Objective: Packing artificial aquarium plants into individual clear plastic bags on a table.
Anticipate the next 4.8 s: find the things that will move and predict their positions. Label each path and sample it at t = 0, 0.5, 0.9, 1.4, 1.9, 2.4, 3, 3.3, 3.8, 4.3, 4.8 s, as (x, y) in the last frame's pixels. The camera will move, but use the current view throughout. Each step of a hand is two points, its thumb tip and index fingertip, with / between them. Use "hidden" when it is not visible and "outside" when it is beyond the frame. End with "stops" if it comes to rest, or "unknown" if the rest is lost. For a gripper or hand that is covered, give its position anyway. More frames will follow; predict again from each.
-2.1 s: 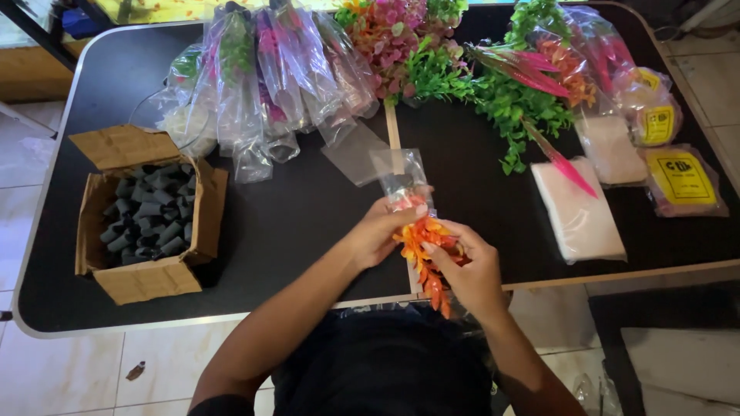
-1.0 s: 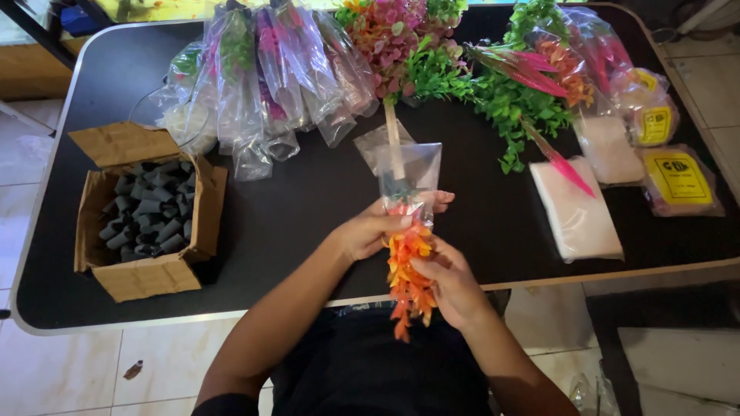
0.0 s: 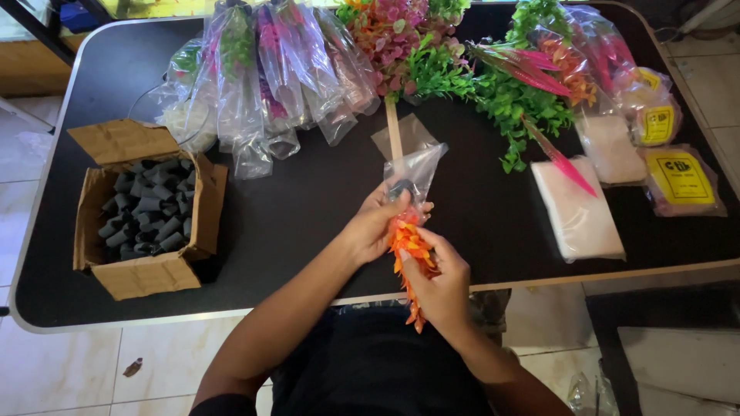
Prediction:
orange artificial plant: (410, 247) (418, 238) (424, 238) (417, 239) (418, 234) (412, 232) (420, 219) (444, 253) (445, 253) (451, 254) (479, 210)
clear plastic bag: (412, 169) (416, 169) (411, 166) (410, 166) (410, 163) (408, 164) (411, 160) (432, 207) (461, 185) (461, 187) (428, 240)
left hand: (410, 192)/(409, 180) (418, 203)/(415, 182) (424, 218)/(416, 176) (428, 205)/(420, 181) (431, 210)/(428, 185) (415, 202)/(421, 198) (400, 151)/(404, 154) (427, 211)/(430, 160) (433, 242)/(439, 211) (438, 247)/(438, 232) (418, 281)/(430, 180)
right hand: (404, 253)/(416, 226) (416, 235)/(431, 211) (430, 232)/(436, 219) (421, 233)/(424, 222) (423, 226)/(441, 210) (415, 220)/(429, 220) (431, 184)/(435, 185) (432, 164)/(427, 173) (487, 177)/(489, 175) (455, 242)/(461, 234) (497, 199)/(475, 198)

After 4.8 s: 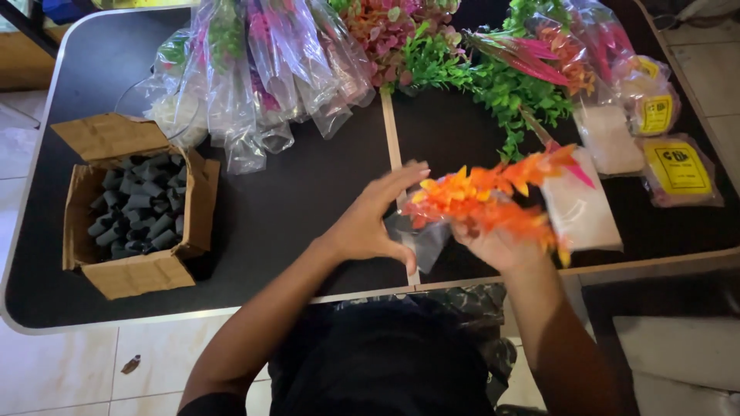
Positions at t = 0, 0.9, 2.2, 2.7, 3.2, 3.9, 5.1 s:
orange artificial plant: (476, 202) (411, 237) (437, 234) (441, 242) (439, 230) (443, 212) (430, 206)
clear plastic bag: (425, 233) (365, 246) (354, 206) (359, 263) (366, 261) (388, 263) (407, 248)
left hand: (415, 276)/(427, 173) (392, 260)/(394, 227) (420, 275)/(425, 218) (424, 266)/(427, 241) (440, 260)/(440, 230) (450, 252)/(446, 222) (444, 233)/(438, 222)
right hand: (495, 191)/(472, 190) (415, 257)/(418, 207) (439, 242)/(439, 219) (438, 250)/(434, 236) (436, 248)/(438, 206) (469, 226)/(445, 205) (451, 203)/(460, 216)

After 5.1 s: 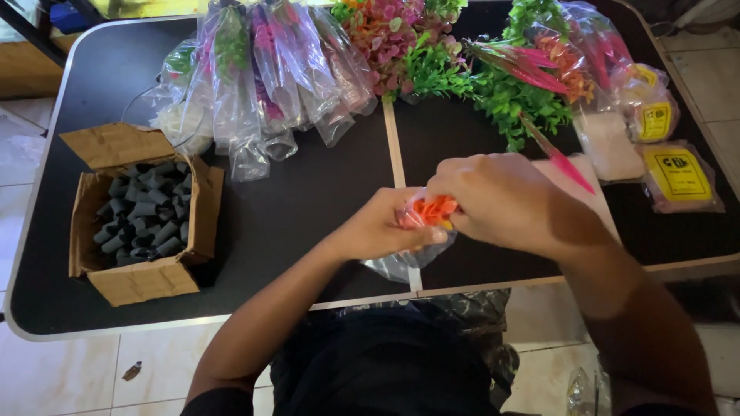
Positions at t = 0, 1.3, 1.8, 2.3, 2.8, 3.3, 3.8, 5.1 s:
orange artificial plant: (430, 213) (443, 199) (432, 206) (424, 210) (435, 173) (422, 178) (410, 202) (686, 57)
clear plastic bag: (407, 254) (432, 232) (430, 214) (421, 183) (453, 134) (448, 149) (427, 195) (667, 100)
left hand: (444, 239)/(438, 228) (449, 229)/(445, 202) (448, 195)/(450, 171) (447, 176)/(438, 143) (407, 227)/(428, 189) (389, 228)/(407, 206) (371, 242)/(382, 224) (390, 194)/(390, 172)
right hand: (450, 210)/(459, 222) (444, 210)/(425, 174) (431, 179)/(396, 171) (422, 156)/(425, 146) (476, 36)/(470, 51) (505, 55)/(506, 50) (466, 132)/(487, 71) (689, 48)/(682, 41)

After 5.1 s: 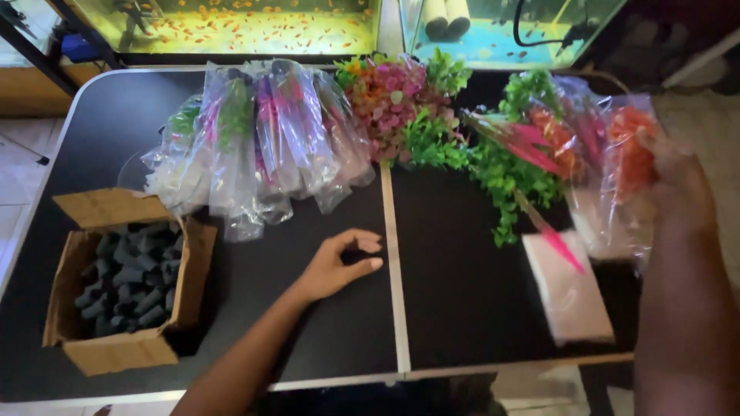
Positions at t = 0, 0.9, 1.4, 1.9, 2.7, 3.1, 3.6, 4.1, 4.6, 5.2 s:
orange artificial plant: (628, 150) (549, 117) stops
clear plastic bag: (622, 179) (566, 134) stops
white pack of plastic bags: (567, 287) (567, 287) (567, 287) (542, 260) (489, 280) (422, 278) (419, 279) (410, 292) (412, 294) (419, 282)
clear plastic bag: hidden hidden hidden hidden hidden hidden (409, 284) (414, 286) (424, 265) (429, 236)
pink spiky artificial plant: (553, 237) (553, 237) (553, 237) (553, 237) (512, 236) (494, 242) stops
left hand: (378, 262)/(378, 240) (373, 272)/(373, 250) (378, 275)/(374, 259) (381, 275)/(383, 253) (409, 319)/(404, 240) (410, 321)/(410, 273) (414, 317)/(400, 298) (389, 343)/(406, 267) (384, 262)/(387, 258) (376, 271)/(373, 241)
right hand: (638, 131)/(632, 124) (590, 153)/(601, 151) (586, 308)/(580, 302) (566, 285)/(564, 276) (480, 289)/(474, 272) (403, 299)/(402, 298) (390, 328)/(389, 318) (478, 267)/(474, 264) (470, 233)/(468, 235) (382, 323)/(431, 272)

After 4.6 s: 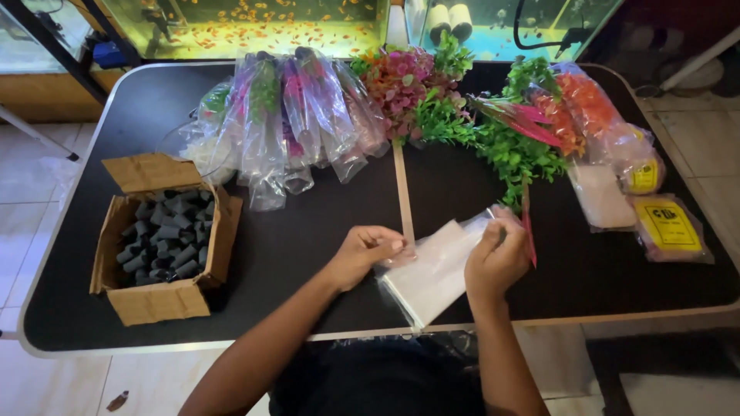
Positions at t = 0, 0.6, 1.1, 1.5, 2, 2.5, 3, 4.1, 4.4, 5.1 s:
white pack of plastic bags: (430, 277) (438, 266) (525, 259) (557, 243) stops
clear plastic bag: (445, 248) (450, 221) (433, 225) (437, 228) (421, 207) (394, 215) (404, 214) (400, 212) (398, 216) (391, 235)
pink spiky artificial plant: (528, 228) (528, 228) (558, 220) (572, 209) stops
left hand: (404, 244)/(406, 241) (395, 253)/(393, 223) (380, 235)/(375, 214) (373, 221)/(363, 211) (394, 250)/(377, 240) (416, 289)/(399, 258) (417, 273)/(415, 245) (406, 270)/(387, 212) (388, 227)/(406, 222) (394, 232)/(399, 234)
right hand: (495, 218)/(492, 221) (398, 305)/(451, 257) (511, 300)/(529, 263) (547, 285)/(547, 256) (376, 280)/(399, 241) (426, 256)/(427, 248) (434, 252)/(430, 256) (428, 251)/(428, 252) (419, 257)/(421, 261) (428, 295)/(425, 287)

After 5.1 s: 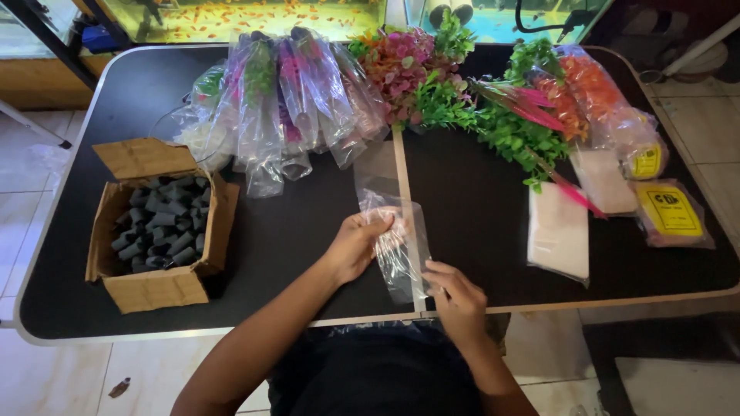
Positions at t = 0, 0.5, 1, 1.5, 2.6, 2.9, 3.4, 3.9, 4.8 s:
clear plastic bag: (391, 222) (394, 239) (402, 243) (395, 232) (400, 231) (396, 230) (386, 230) stops
left hand: (394, 218)/(398, 221) (378, 208)/(386, 197) (355, 193)/(356, 190) (347, 188)/(348, 190) (317, 180)/(321, 176) (310, 178)/(314, 178) (306, 179)/(309, 179) stops
right hand: (428, 282)/(425, 274) (448, 301)/(441, 294) (475, 289)/(474, 285) (481, 284)/(480, 282) (483, 270)/(507, 264) (482, 259)/(503, 270) (460, 256)/(484, 270) (456, 259)/(475, 263) (428, 262)/(436, 249)

